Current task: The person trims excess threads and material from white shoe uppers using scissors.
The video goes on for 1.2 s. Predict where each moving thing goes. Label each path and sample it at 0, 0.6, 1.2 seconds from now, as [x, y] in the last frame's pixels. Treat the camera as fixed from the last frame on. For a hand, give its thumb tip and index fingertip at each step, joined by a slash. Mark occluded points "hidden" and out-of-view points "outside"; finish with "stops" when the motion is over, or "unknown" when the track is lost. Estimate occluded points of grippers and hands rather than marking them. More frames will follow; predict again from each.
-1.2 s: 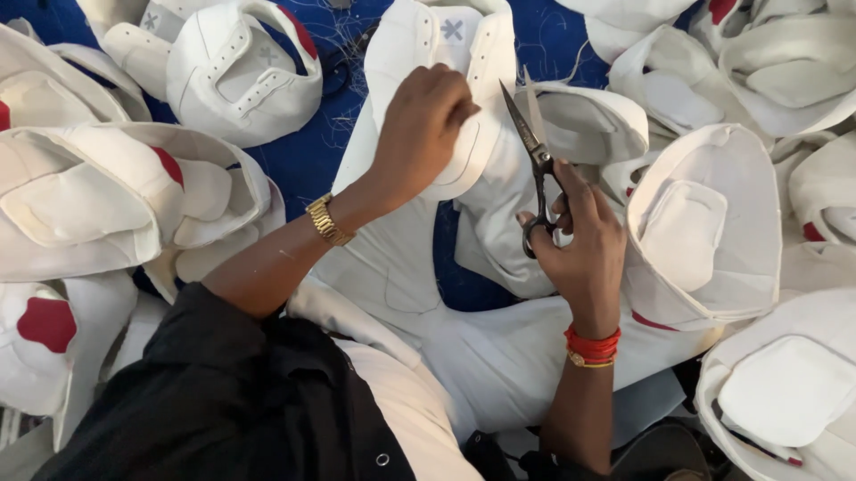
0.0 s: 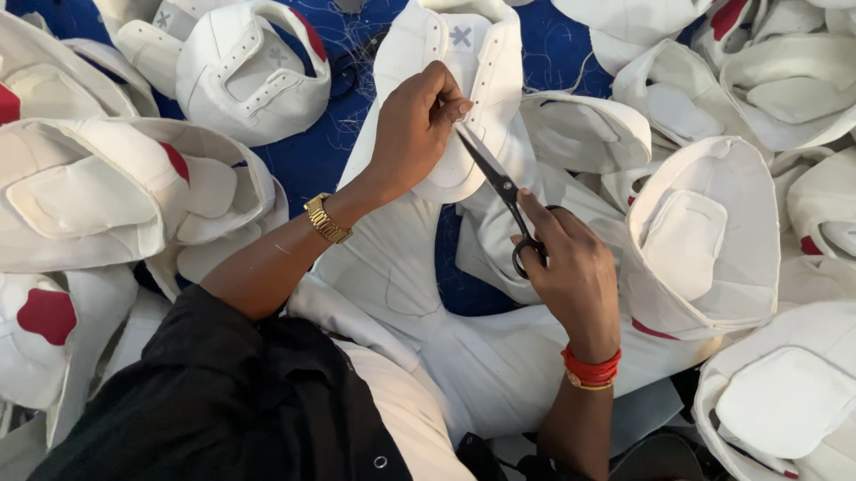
black-handled scissors: [506, 190] [490, 192] [485, 190]
left hand: [472, 102]/[448, 103] [441, 99]/[431, 91] [425, 121]/[412, 113]
right hand: [518, 238]/[523, 188] [503, 242]/[505, 191] [495, 242]/[499, 191]

